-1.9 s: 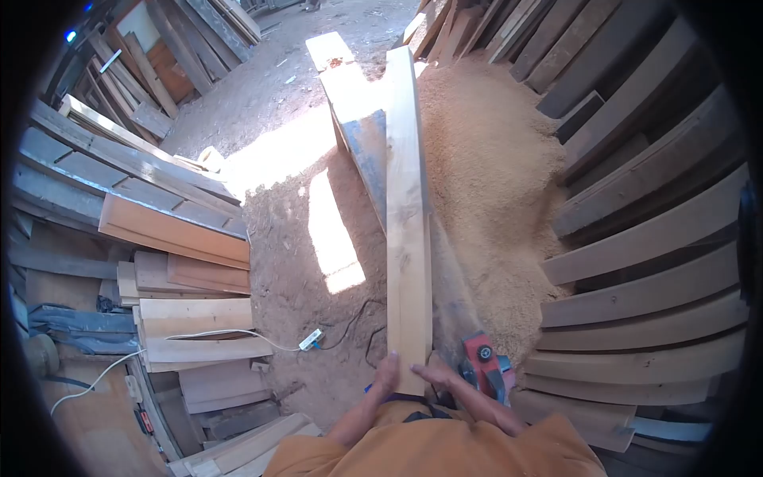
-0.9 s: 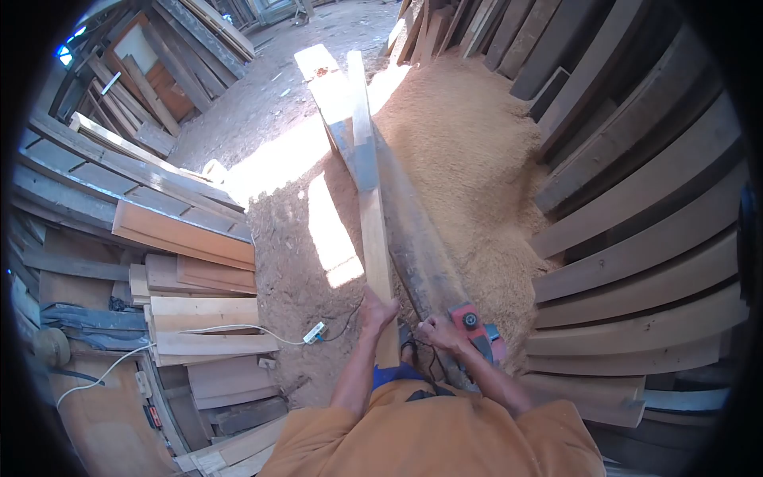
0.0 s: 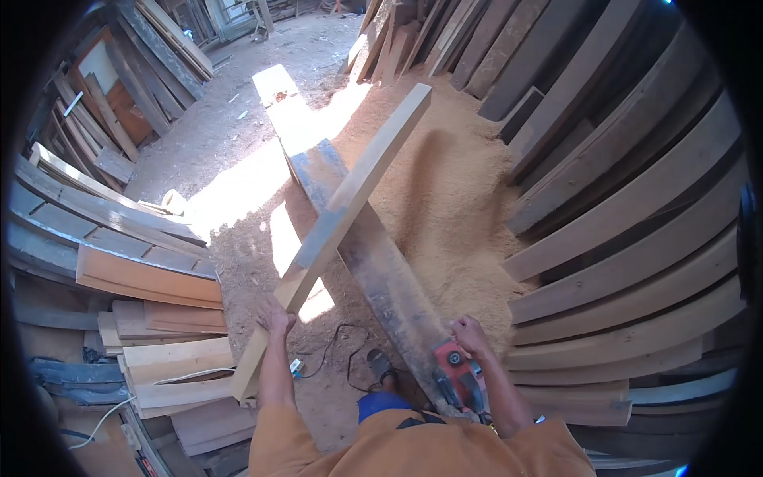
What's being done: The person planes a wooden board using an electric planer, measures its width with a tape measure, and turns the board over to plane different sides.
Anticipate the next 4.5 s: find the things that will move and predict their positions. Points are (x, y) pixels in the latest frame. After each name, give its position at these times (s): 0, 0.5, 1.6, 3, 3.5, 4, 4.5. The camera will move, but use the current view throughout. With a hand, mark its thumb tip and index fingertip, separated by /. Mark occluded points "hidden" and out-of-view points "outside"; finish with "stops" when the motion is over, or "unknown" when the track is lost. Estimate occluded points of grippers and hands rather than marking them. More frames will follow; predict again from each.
long pale wooden board: (335, 223) (345, 217) (344, 231) (383, 218) (400, 217) (365, 249) (340, 262)
left hand: (290, 316)/(269, 297) (302, 272)/(280, 245) (376, 247)/(389, 229) (431, 313)/(413, 284) (449, 304)/(434, 304) (434, 380)/(436, 366) (399, 389)/(391, 379)
right hand: (451, 323)/(453, 327) (475, 302)/(480, 301) (503, 300)/(515, 276) (482, 322)/(490, 313) (499, 314)/(496, 313) (448, 381)/(444, 372) (402, 388)/(408, 385)

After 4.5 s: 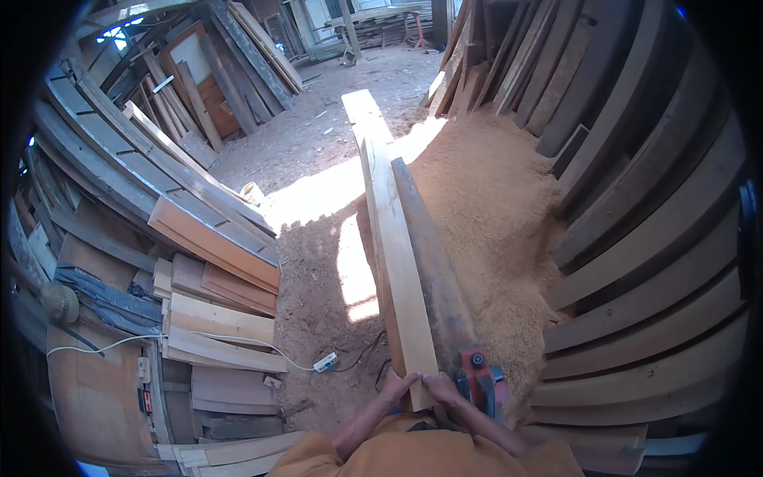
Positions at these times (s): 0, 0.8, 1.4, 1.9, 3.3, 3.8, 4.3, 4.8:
long pale wooden board: (395, 250) (405, 260) (411, 246) (414, 251) (411, 250) (402, 255) (400, 269) (400, 271)
left hand: (419, 374)/(415, 366) (426, 374)/(423, 364) (429, 372)/(407, 363) (422, 373)/(417, 372) (433, 359)/(403, 338) (416, 365)/(407, 345) (411, 366)/(412, 360) (427, 394)/(397, 375)
right hand: (422, 376)/(429, 379) (421, 394)/(429, 384) (421, 394)/(445, 381) (427, 394)/(450, 381) (418, 395)/(444, 385) (417, 390)/(427, 389) (461, 387)/(464, 380) (477, 401)/(494, 390)

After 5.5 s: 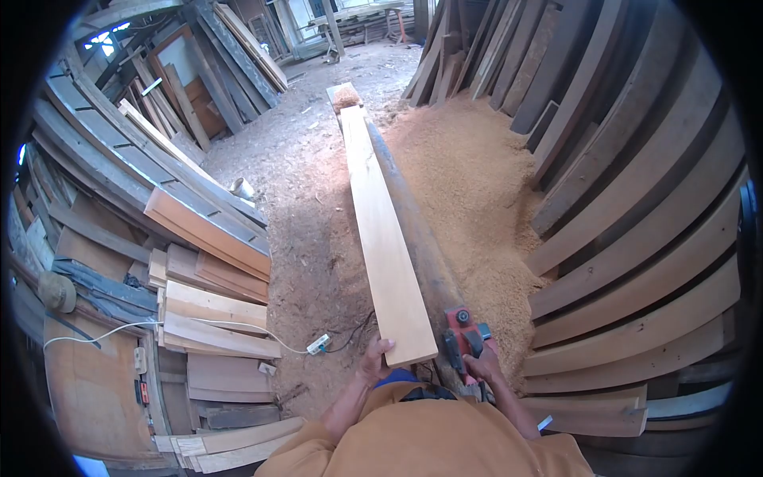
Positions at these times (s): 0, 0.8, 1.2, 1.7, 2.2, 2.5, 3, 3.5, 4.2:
long pale wooden board: (378, 224) (348, 160) (353, 153) (380, 144) (387, 134) (387, 137) (391, 208) (392, 209) (376, 180)
red and teal electric planer: (466, 341) (467, 340) (470, 343) (470, 343) (465, 340) (466, 341) (490, 341) (450, 324) (386, 216)
left hand: (391, 342)/(405, 326) (292, 235)/(309, 196) (305, 220)/(325, 185) (354, 212)/(374, 181) (389, 180)/(401, 152) (386, 185)/(402, 158) (416, 311)/(426, 309) (418, 351)/(415, 347) (416, 356)/(414, 349)
right hand: (467, 357)/(475, 341) (464, 358)/(475, 345) (484, 387)/(498, 383) (482, 407)/(496, 400) (466, 357)/(476, 343) (466, 360)/(468, 354) (487, 355)/(489, 341) (455, 329)/(450, 335) (388, 212)/(392, 227)

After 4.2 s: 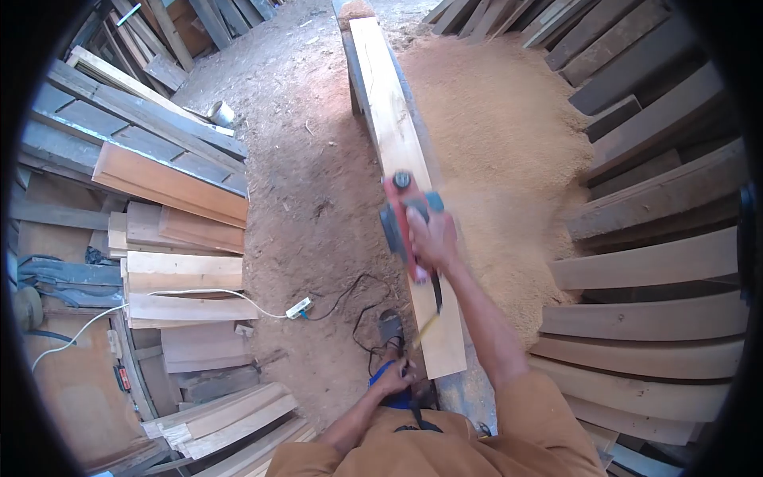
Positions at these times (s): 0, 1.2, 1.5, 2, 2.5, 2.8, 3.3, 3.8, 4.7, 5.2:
long pale wooden board: (403, 165) (407, 188) (399, 183) (407, 178) (421, 225) (404, 167) (399, 184) (426, 223) stops
red and teal electric planer: (410, 223) (417, 274) (387, 152) (411, 233) (437, 353) (410, 229) (382, 136) (436, 345) (439, 298) (450, 356)
left hand: (414, 375)/(413, 364) (399, 345)/(405, 347) (424, 329)/(409, 314) (432, 348)/(418, 324) (424, 392)/(422, 381) (417, 330)/(411, 321) (423, 322)/(407, 308) (395, 353)/(405, 351) (385, 350)/(389, 351) (401, 338)/(421, 331)
right hand: (411, 210)/(413, 231) (410, 273)/(414, 275) (382, 129)/(386, 146) (408, 222)/(409, 237) (431, 367)/(436, 358) (403, 217)/(405, 229) (376, 107)/(380, 127) (433, 361)/(435, 344) (430, 293)/(436, 276) (442, 372)/(446, 363)

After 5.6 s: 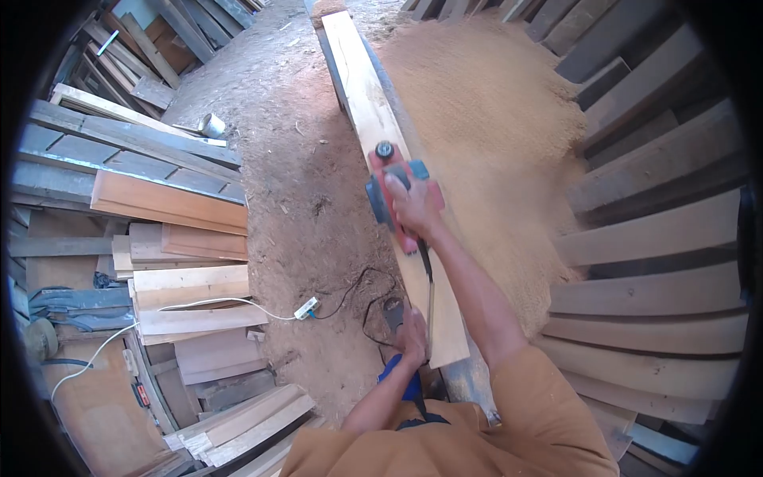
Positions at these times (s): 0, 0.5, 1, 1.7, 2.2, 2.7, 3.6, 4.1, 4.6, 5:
long pale wooden board: (381, 137) (403, 227) (405, 233) (405, 233) (405, 233) (405, 233) (374, 154) (386, 151) (408, 202) (408, 202)
red and teal electric planer: (399, 194) (389, 170) (444, 378) (373, 174) (367, 141) (428, 340) (352, 101) (409, 208) (459, 362) (408, 192)
left hand: (415, 312)/(407, 302) (413, 315)/(408, 300) (430, 409)/(431, 391) (401, 340)/(395, 330) (389, 340)/(387, 339) (380, 383)/(376, 382) (423, 308)/(404, 295) (401, 312)/(406, 299) (395, 366)/(409, 364) (387, 341)/(391, 336)
right hand: (388, 179)/(395, 185) (375, 144)/(385, 171) (444, 403)/(446, 385) (363, 150)/(370, 171) (356, 113)/(364, 135) (425, 362)/(430, 353) (342, 74)/(348, 92) (398, 195)/(402, 208) (458, 384)/(461, 372) (396, 174)/(405, 191)

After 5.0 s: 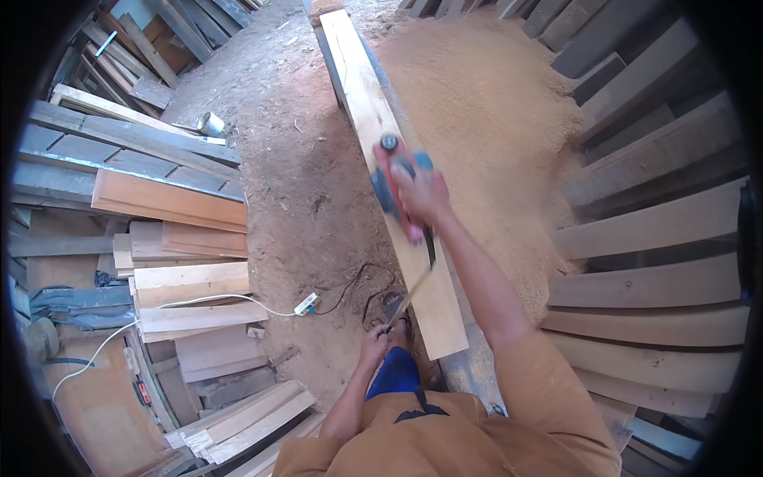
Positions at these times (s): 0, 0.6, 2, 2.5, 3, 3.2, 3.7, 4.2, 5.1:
long pale wooden board: (378, 131) (378, 131) (395, 153) (423, 202) (384, 133) (378, 135) (380, 142) (411, 214) (411, 214)
red and teal electric planer: (405, 185) (447, 287) (427, 206) (468, 341) (404, 167) (387, 119) (407, 186) (451, 361) (430, 293)
left hand: (386, 334)/(390, 329) (394, 329)/(397, 325) (409, 307)/(413, 303) (407, 300)/(417, 289) (409, 304)/(414, 297) (410, 304)/(410, 293) (401, 304)/(406, 294) (387, 355)/(395, 361) (396, 320)/(415, 322)
right hand: (393, 167)/(402, 184) (446, 301)/(448, 280) (423, 201)/(429, 207) (464, 362)/(468, 349) (398, 151)/(407, 165) (375, 98)/(385, 112) (404, 174)/(406, 188) (448, 385)/(453, 370) (424, 306)/(425, 295)

